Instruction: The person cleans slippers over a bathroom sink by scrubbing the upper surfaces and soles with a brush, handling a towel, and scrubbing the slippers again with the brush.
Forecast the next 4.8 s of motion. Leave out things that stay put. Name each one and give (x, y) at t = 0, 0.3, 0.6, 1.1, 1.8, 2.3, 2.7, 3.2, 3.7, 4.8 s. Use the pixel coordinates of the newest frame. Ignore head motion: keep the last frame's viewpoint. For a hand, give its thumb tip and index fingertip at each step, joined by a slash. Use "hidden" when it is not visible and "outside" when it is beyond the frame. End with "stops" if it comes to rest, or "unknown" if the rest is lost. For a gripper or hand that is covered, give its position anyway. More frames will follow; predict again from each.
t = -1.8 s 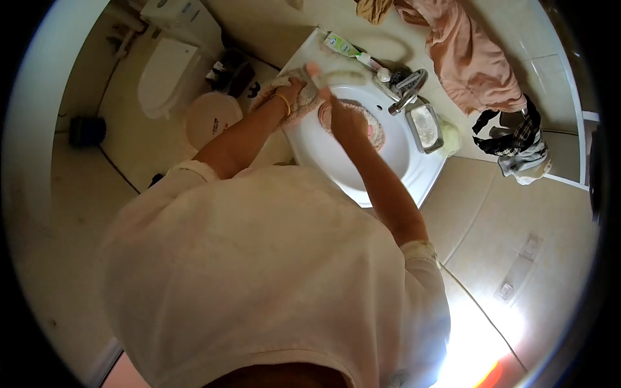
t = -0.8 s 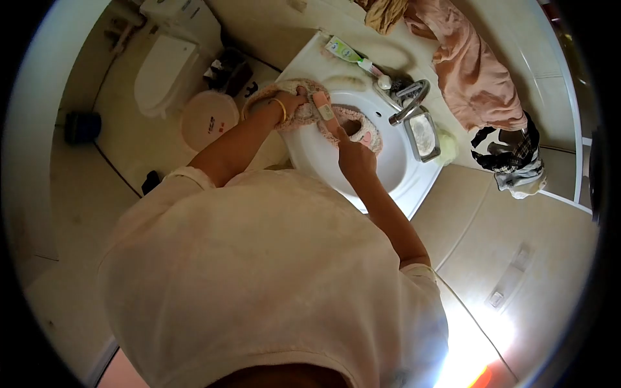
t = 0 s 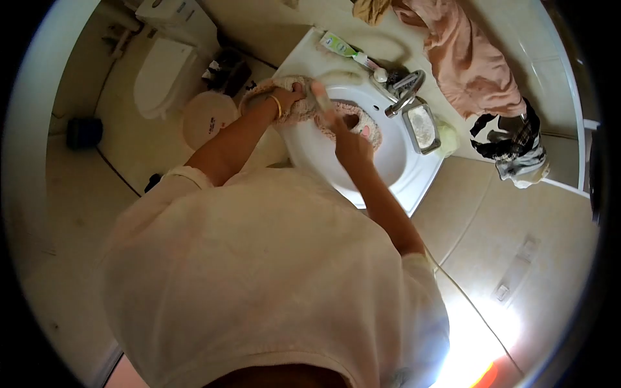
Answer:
pink scrub brush: (326, 107) (321, 83) (325, 110) (325, 112) (315, 114) (316, 116) (317, 104) (342, 95) (338, 115) (427, 134)
left hand: (306, 93)/(296, 100) (304, 96)/(294, 100) (306, 95)/(295, 103) (307, 88)/(299, 96) (304, 82)/(296, 92) (306, 83)/(302, 91) (303, 95)/(297, 94) (308, 114)/(307, 98) (289, 113)/(289, 108) (287, 93)/(281, 88)
right hand: (340, 138)/(339, 119) (336, 115)/(334, 97) (341, 142)/(339, 125) (338, 145)/(338, 129) (325, 147)/(326, 132) (325, 147)/(326, 133) (328, 138)/(330, 120) (350, 122)/(352, 113) (360, 136)/(362, 132) (429, 147)/(429, 151)

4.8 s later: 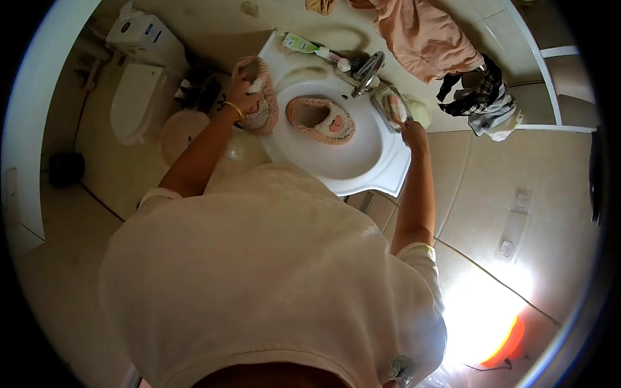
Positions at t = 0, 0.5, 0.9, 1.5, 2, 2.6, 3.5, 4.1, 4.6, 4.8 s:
pink scrub brush: (398, 113) (400, 113) (315, 125) (274, 122) (276, 140) (277, 104) (276, 77) (286, 114) (283, 127) (283, 85)
left hand: (257, 95)/(251, 91) (256, 107)/(247, 98) (250, 100)/(243, 90) (249, 103)/(248, 91) (249, 103)/(247, 89) (252, 105)/(251, 89) (252, 105)/(252, 95) (267, 105)/(256, 92) (261, 100)/(252, 99) (259, 102)/(250, 102)
right hand: (402, 124)/(403, 128) (409, 124)/(411, 123) (335, 146)/(334, 139) (300, 147)/(291, 132) (300, 160)/(293, 143) (294, 132)/(293, 120) (288, 102)/(289, 92) (293, 134)/(292, 126) (297, 147)/(296, 137) (291, 106)/(290, 100)

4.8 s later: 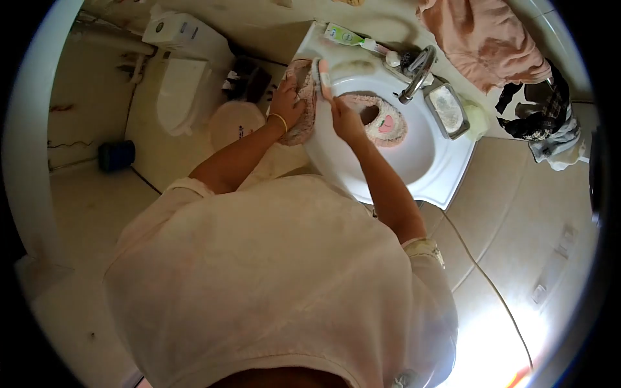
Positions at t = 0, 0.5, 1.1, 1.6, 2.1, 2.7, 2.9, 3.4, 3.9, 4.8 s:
pink scrub brush: (325, 83) (324, 83) (315, 101) (311, 95) (309, 76) (315, 93) (315, 126) (316, 108) (327, 145) (320, 114)
left hand: (301, 102)/(291, 101) (302, 103)/(293, 99) (302, 100)/(294, 95) (302, 102)/(293, 92) (303, 101)/(294, 94) (302, 98)/(294, 89) (300, 99)/(294, 91) (298, 93)/(292, 89) (290, 80)/(287, 74) (285, 79)/(281, 67)
right hand: (334, 107)/(334, 99) (334, 110)/(335, 102) (334, 124)/(333, 109) (329, 127)/(323, 103) (323, 98)/(320, 80) (326, 116)/(327, 104) (329, 150)/(328, 135) (333, 131)/(331, 117) (337, 167)/(336, 153) (328, 134)/(323, 125)

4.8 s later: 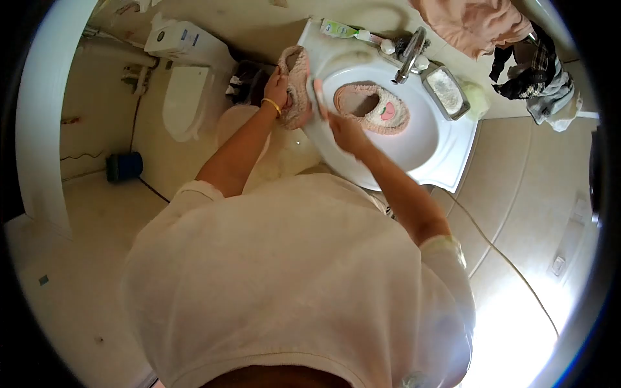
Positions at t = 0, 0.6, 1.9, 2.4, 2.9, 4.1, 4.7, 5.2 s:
pink fuzzy slipper: (295, 87) (294, 84) (285, 88) (287, 79) (283, 83) (336, 93) (340, 104) (344, 99)
pink scrub brush: (321, 103) (341, 85) (352, 102) (337, 101) (336, 96) (367, 108) (347, 96) (368, 91)
left hand: (285, 74)/(281, 64) (274, 74)/(283, 73) (302, 109)/(316, 72) (313, 95)/(305, 59) (309, 101)/(306, 62) (340, 94)/(347, 71) (343, 98)/(341, 86) (344, 94)/(338, 80)
right hand: (331, 122)/(326, 113) (350, 107)/(350, 97) (358, 129)/(357, 114) (346, 122)/(344, 116) (348, 117)/(345, 109) (386, 148)/(379, 127) (363, 128)/(360, 108) (380, 119)/(376, 96)

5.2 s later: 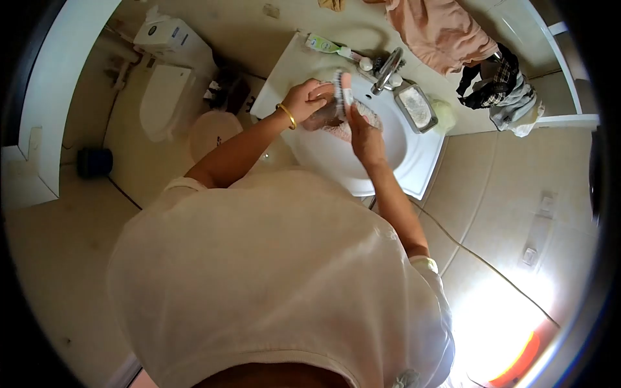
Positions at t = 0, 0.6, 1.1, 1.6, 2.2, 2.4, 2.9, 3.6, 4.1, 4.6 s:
pink fuzzy slipper: (323, 107) (322, 106) (320, 102) (322, 101) (324, 103) (325, 107) (325, 99) (321, 101) (326, 103) (330, 95)
pink scrub brush: (346, 100) (348, 100) (352, 106) (351, 103) (353, 102) (334, 107) (335, 99) (339, 82) (341, 81) (365, 99)
left hand: (324, 102)/(320, 89) (324, 104)/(322, 88) (326, 92)/(320, 82) (325, 94)/(319, 83) (329, 99)/(323, 84) (332, 114)/(332, 90) (331, 100)/(328, 84) (322, 102)/(318, 80) (327, 101)/(323, 81) (329, 104)/(331, 87)
right hand: (355, 125)/(353, 105) (352, 125)/(350, 110) (362, 131)/(358, 110) (360, 125)/(359, 109) (360, 121)/(359, 109) (352, 134)/(347, 114) (352, 128)/(345, 108) (344, 101)/(344, 89) (347, 101)/(347, 89) (367, 119)/(369, 106)

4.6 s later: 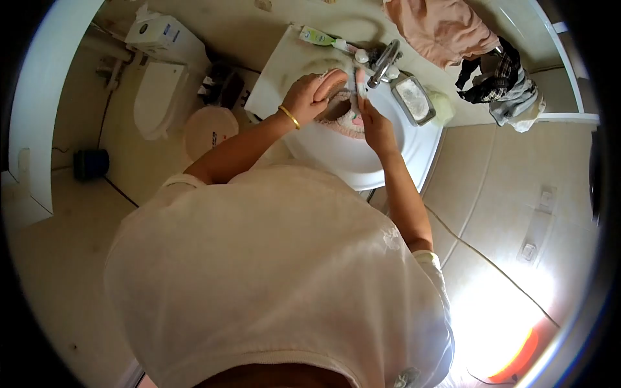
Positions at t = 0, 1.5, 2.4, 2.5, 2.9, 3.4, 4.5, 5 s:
pink fuzzy slipper: (325, 90) (246, 90) (254, 89) (255, 88) (257, 88) (257, 87) (261, 86) (262, 90)
pink scrub brush: (361, 93) (292, 93) (299, 76) (309, 87) (306, 89) (300, 71) (307, 70) (311, 98)
left hand: (325, 99)/(326, 81) (276, 97)/(274, 84) (276, 100)/(274, 88) (276, 102)/(275, 89) (276, 103)/(278, 90) (280, 96)/(279, 84) (286, 97)/(278, 85) (275, 110)/(276, 99)
right hand: (363, 113)/(366, 99) (298, 111)/(297, 100) (310, 89)/(305, 86) (320, 100)/(313, 93) (318, 95)/(315, 95) (307, 86)/(307, 79) (310, 82)/(311, 78) (322, 114)/(318, 108)

